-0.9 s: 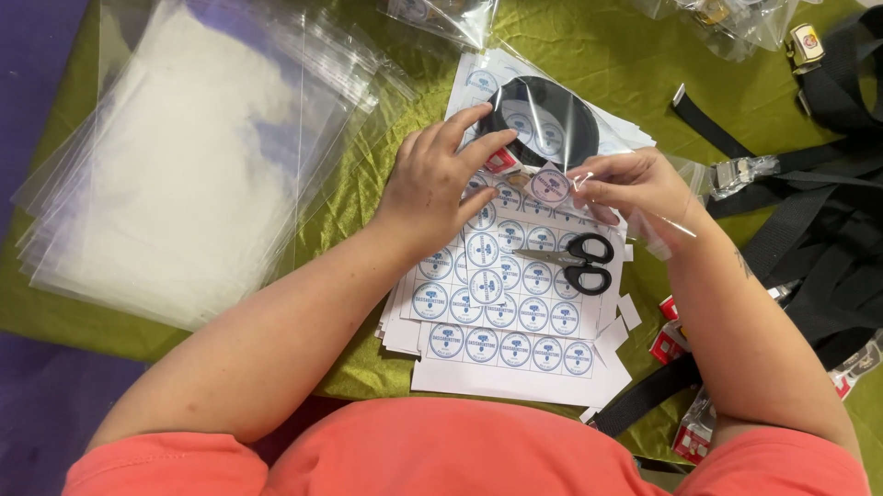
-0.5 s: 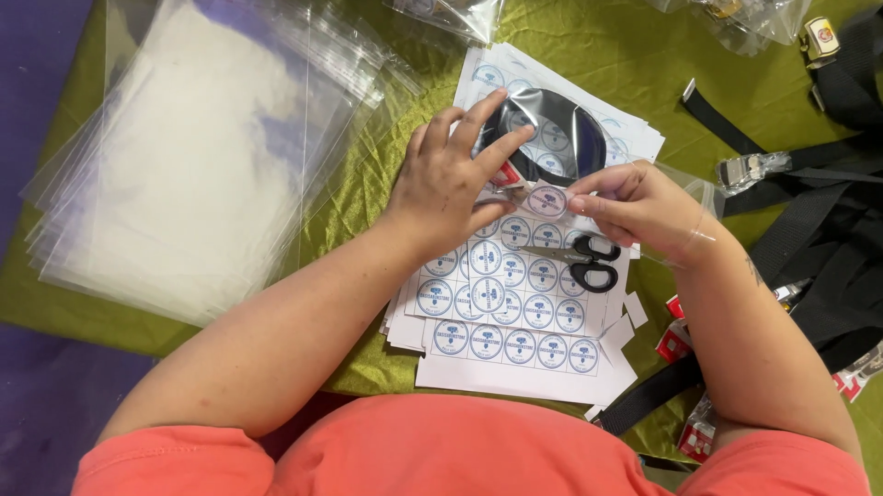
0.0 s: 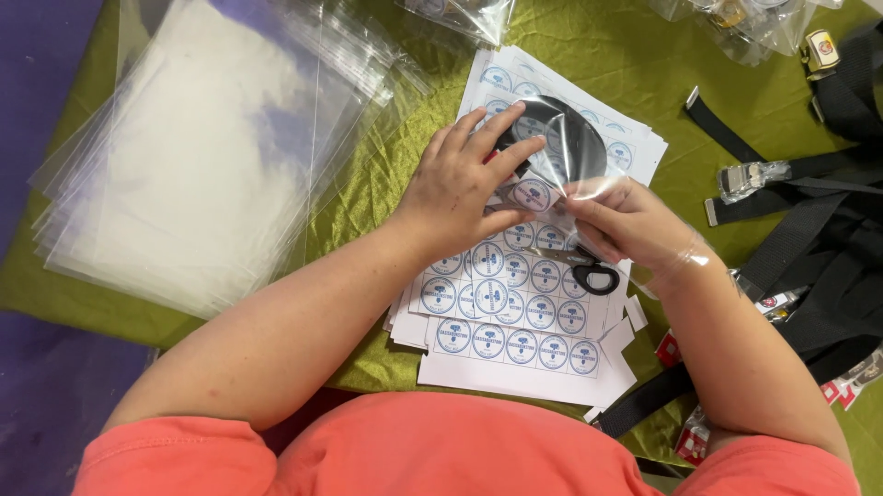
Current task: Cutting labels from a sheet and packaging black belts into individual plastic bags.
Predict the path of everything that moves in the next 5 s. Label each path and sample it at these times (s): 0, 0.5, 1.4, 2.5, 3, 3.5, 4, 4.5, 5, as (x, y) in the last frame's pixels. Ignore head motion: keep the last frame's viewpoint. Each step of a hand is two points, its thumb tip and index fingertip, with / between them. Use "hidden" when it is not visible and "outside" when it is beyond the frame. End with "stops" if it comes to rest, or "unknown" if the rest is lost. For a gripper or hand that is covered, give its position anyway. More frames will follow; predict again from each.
coiled black belt: (549, 143) (552, 148) (549, 154) (550, 152) (554, 153) (583, 163) (560, 154) (549, 152) (590, 135)
clear plastic bag: (586, 190) (574, 201) (571, 205) (573, 202) (590, 192) (642, 186) (609, 173) (586, 168) (639, 101)
round blue and white label: (533, 194) (519, 184) (505, 182) (499, 181) (506, 184) (547, 211) (521, 199) (517, 203) hidden
left hand: (532, 219)/(538, 142) (532, 214)/(536, 131) (528, 212)/(533, 143) (525, 216)/(534, 129) (522, 223)/(535, 140) (549, 178)/(546, 128) (596, 85)/(574, 99) (591, 105)/(574, 112) (566, 37)/(567, 56)
right hand: (562, 202)/(557, 238) (558, 210)/(526, 190) (550, 221)/(517, 191) (549, 219)/(515, 188) (664, 209)/(635, 178) (655, 239)/(662, 229) (614, 212)/(589, 213) (604, 195)/(597, 201) (706, 133)/(710, 143)

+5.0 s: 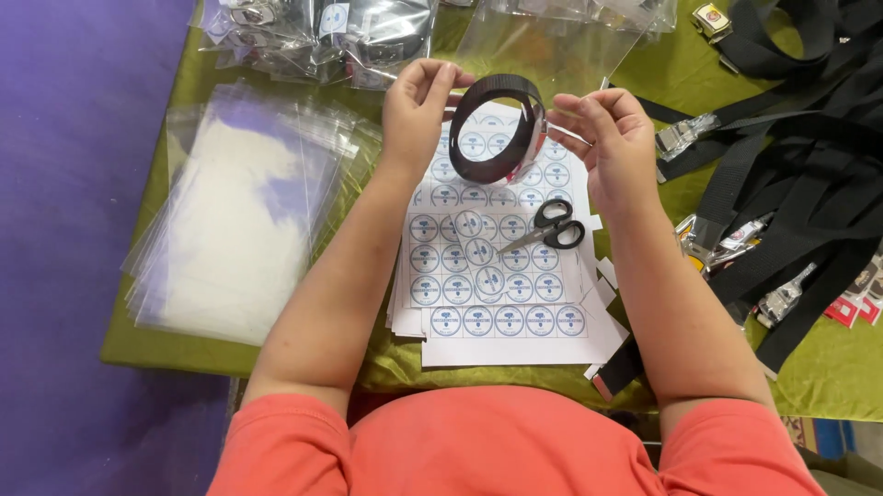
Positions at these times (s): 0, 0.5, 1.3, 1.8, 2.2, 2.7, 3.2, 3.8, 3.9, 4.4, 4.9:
coiled black belt: (497, 128) (519, 137) (513, 128) (514, 139) (512, 140) (510, 139) (510, 140) (510, 141) (509, 140) (541, 120) (513, 89)
clear plastic bag: (521, 94) (550, 91) (539, 85) (531, 93) (532, 93) (530, 92) (526, 105) (516, 130) (514, 132) (543, 108) (513, 97)
left hand: (451, 67)/(459, 79) (480, 95)/(483, 79) (467, 68)/(466, 65) (467, 72)/(469, 79) (470, 69)/(464, 85) (467, 69)/(458, 67) (476, 81)/(480, 67) (470, 84)/(468, 92) (473, 81)/(472, 91) (467, 83)/(506, 110) (457, 71)/(491, 88)
right hand: (581, 101)/(589, 108) (601, 93)/(606, 102) (609, 91)/(610, 96) (603, 98)/(618, 85) (602, 96)/(614, 92) (606, 98)/(628, 87) (593, 113)/(585, 89) (587, 117)/(573, 116) (590, 116)/(575, 124) (616, 100)/(611, 107) (609, 93)/(573, 105)

